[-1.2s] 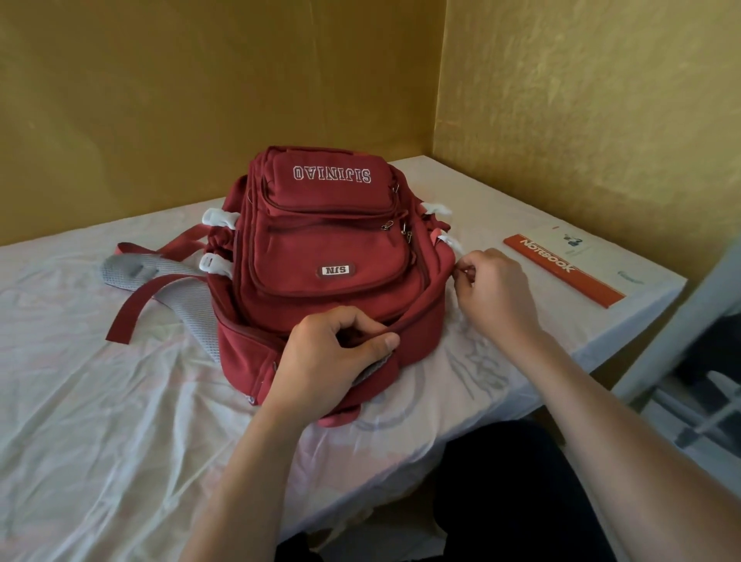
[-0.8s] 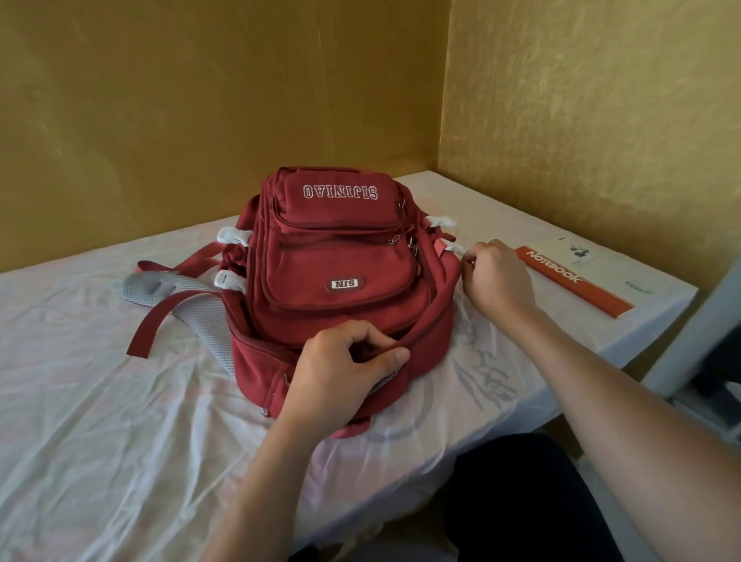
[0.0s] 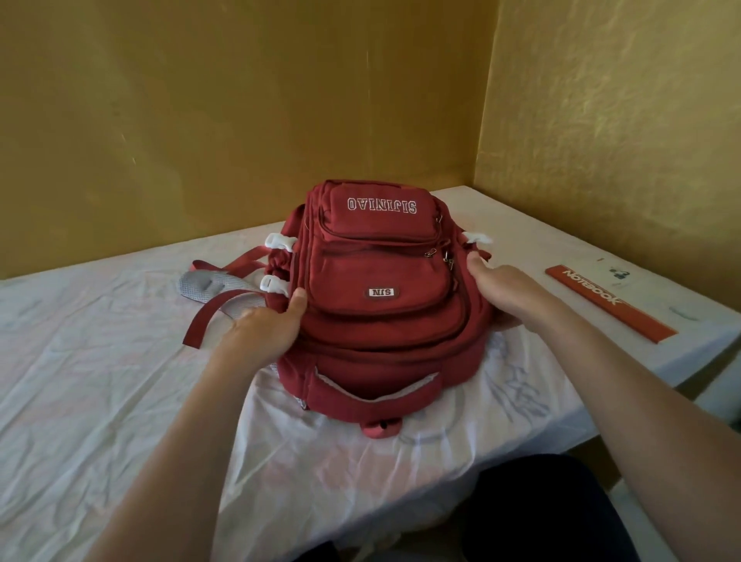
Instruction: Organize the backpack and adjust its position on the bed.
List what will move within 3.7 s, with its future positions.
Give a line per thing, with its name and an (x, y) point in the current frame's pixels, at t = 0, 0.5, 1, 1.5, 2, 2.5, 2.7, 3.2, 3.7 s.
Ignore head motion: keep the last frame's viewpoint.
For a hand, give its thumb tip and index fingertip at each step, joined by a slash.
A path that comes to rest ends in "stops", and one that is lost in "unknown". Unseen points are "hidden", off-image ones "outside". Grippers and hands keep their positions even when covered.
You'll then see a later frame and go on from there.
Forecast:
red backpack: (380, 295) (376, 294) (373, 293) (355, 272) (245, 265) (127, 285) (111, 300) (137, 322) (144, 326)
left hand: (301, 291)/(275, 317) (318, 265)/(290, 279) (325, 284)/(289, 281) (294, 259)/(270, 253) (167, 257)/(142, 257) (31, 286)/(5, 284) (16, 301)/outside (57, 326)/(23, 332) (72, 337)/outside
right hand: (472, 248)/(475, 286) (421, 261)/(448, 254) (412, 286)/(444, 243) (402, 259)/(419, 225) (298, 245)/(324, 203) (190, 258)/(226, 205) (175, 269)/(206, 219) (191, 299)/(229, 253) (188, 310)/(260, 273)

